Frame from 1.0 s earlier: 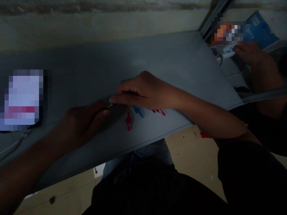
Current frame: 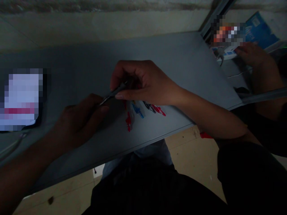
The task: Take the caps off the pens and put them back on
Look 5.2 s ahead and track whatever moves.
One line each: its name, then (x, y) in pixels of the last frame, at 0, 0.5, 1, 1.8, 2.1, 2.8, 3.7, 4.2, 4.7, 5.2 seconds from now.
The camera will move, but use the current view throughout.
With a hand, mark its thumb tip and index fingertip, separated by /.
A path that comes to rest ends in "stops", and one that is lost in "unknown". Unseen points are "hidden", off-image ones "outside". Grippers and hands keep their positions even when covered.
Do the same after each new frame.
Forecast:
black pen with grey grip: (107, 99) (109, 94) (111, 93) (106, 101) (107, 102) (106, 101) (106, 104) (118, 112) (116, 114) (110, 106)
left hand: (104, 108)/(105, 110) (104, 107)/(108, 94) (106, 108)/(111, 95) (106, 106)/(109, 106) (106, 107)/(109, 106) (107, 106)/(110, 103) (109, 112)/(110, 100) (120, 143)/(130, 126) (121, 146)/(125, 130) (120, 138)/(116, 125)
right hand: (113, 93)/(113, 92) (115, 89)/(116, 81) (111, 85)/(115, 76) (109, 95)/(108, 81) (111, 97)/(123, 96) (110, 93)/(125, 97) (106, 85)/(132, 97) (97, 89)/(129, 101) (100, 91)/(128, 101) (135, 78)/(135, 69)

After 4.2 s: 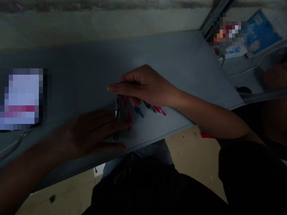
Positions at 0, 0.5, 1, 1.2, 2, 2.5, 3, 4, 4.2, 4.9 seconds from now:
black pen with grey grip: (117, 111) (116, 113) (110, 106) (111, 107) (114, 103) (117, 100) (116, 101) (116, 105) stops
red pen with clear barrel: (158, 109) (158, 109) (158, 109) (152, 101) (148, 104) (137, 108) (139, 110) (115, 91) (107, 96) (116, 100)
black pen with grey grip: (148, 106) (148, 106) (148, 106) (148, 106) (141, 99) (132, 105) (129, 106) stops
blue pen: (137, 108) (137, 108) (137, 108) (137, 108) (137, 108) (127, 103) (123, 101) (124, 105) stops
left hand: (120, 143)/(130, 126) (121, 145)/(125, 130) (120, 138)/(116, 124) (120, 137)/(118, 121) (121, 124)/(116, 115) (123, 124)/(121, 104) (123, 127)/(128, 108) (107, 111)/(107, 103) (93, 105)/(101, 97) (106, 110)/(109, 104)
right hand: (97, 88)/(129, 100) (100, 90)/(128, 100) (135, 77)/(135, 69) (137, 87)/(138, 76) (135, 91)/(133, 81) (129, 97)/(125, 92) (133, 97)/(128, 94) (100, 72)/(128, 74) (93, 65)/(127, 84) (107, 82)/(137, 95)

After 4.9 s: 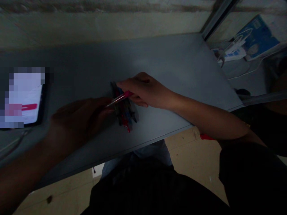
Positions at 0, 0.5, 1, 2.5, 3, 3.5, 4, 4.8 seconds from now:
red pen with clear barrel: (117, 100) (123, 108) (115, 96) (113, 86) (111, 90) (109, 94) (106, 93) (109, 96)
left hand: (107, 110)/(110, 104) (103, 117)/(114, 119) unknown
right hand: (109, 83)/(138, 96) (115, 102)/(139, 105) (112, 88)/(128, 95) (106, 80)/(127, 66) (115, 82)/(121, 78) (107, 80)/(128, 86) (108, 79)/(128, 85) (115, 74)/(140, 91)

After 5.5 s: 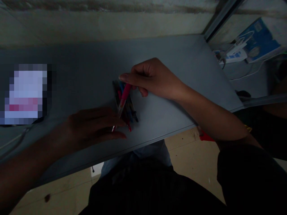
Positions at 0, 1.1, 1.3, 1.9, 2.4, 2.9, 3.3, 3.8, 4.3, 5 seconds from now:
red pen with clear barrel: (122, 105) (120, 105) (120, 105) (120, 105) (121, 105) (121, 102) (121, 103) (149, 96) (165, 104) (165, 104)
black pen with grey grip: (131, 105) (131, 105) (131, 105) (131, 105) (131, 105) (131, 105) (131, 105) (131, 105) (134, 103) (125, 86)
left hand: (122, 134)/(123, 128) (123, 133)/(120, 130) (123, 135)/(121, 130) (123, 136)/(122, 131) (123, 135)/(123, 130) (124, 133)/(124, 130) (123, 137)/(128, 126) (119, 127)/(130, 120) (117, 122)/(124, 118) (120, 120)/(118, 102)
right hand: (109, 75)/(135, 91) (109, 85)/(126, 91) (108, 88)/(127, 91) (112, 86)/(126, 93) (113, 87)/(126, 93) (113, 87)/(125, 97) (108, 87)/(124, 97) (142, 84)/(146, 86) (129, 102)/(125, 100) (122, 91)/(119, 72)

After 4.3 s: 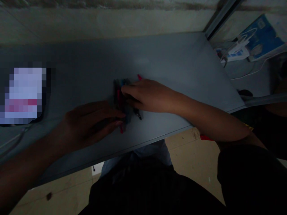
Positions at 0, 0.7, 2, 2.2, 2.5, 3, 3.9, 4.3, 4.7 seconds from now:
black pen with grey grip: (133, 103) (123, 85) (121, 103) (113, 93) (112, 92) (112, 94) (112, 91) (116, 89) (116, 90)
left hand: (116, 121)/(123, 118) (119, 120)/(118, 101) (100, 112)/(113, 107) (98, 105)/(108, 101) (99, 101)/(107, 98) (104, 100)/(108, 98) (102, 104)/(109, 103) (103, 111)/(110, 104) (104, 109)/(111, 103)
right hand: (129, 101)/(125, 100) (121, 90)/(118, 70) (112, 99)/(140, 101) (113, 96)/(126, 89) (114, 89)/(116, 85) (116, 87)/(124, 92) (115, 84)/(114, 84) (107, 80)/(121, 70) (110, 82)/(121, 75)

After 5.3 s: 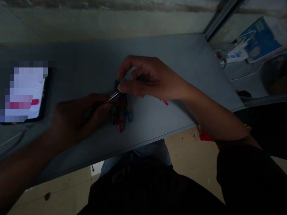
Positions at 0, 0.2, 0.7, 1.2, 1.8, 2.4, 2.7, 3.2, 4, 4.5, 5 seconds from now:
black pen with grey grip: (116, 94) (110, 88) (111, 90) (109, 91) (116, 93) (123, 104) (122, 102) (122, 102) (122, 101) (120, 97) (132, 92)
left hand: (109, 105)/(112, 102) (102, 99)/(108, 96) (100, 98)/(108, 93) (100, 97)/(107, 94) (118, 117)/(118, 99) (125, 133)/(124, 128) (123, 130)/(124, 129) (123, 132)/(123, 130) (124, 130)/(124, 130) (123, 131)/(122, 129) (126, 128)/(127, 109)
right hand: (113, 89)/(122, 86) (115, 74)/(122, 74) (119, 79)/(133, 82) (113, 74)/(139, 83) (105, 67)/(136, 84) (112, 85)/(132, 89) (105, 80)/(131, 83) (107, 87)/(131, 86) (104, 87)/(132, 84) (103, 75)/(130, 88) (120, 73)/(133, 87)

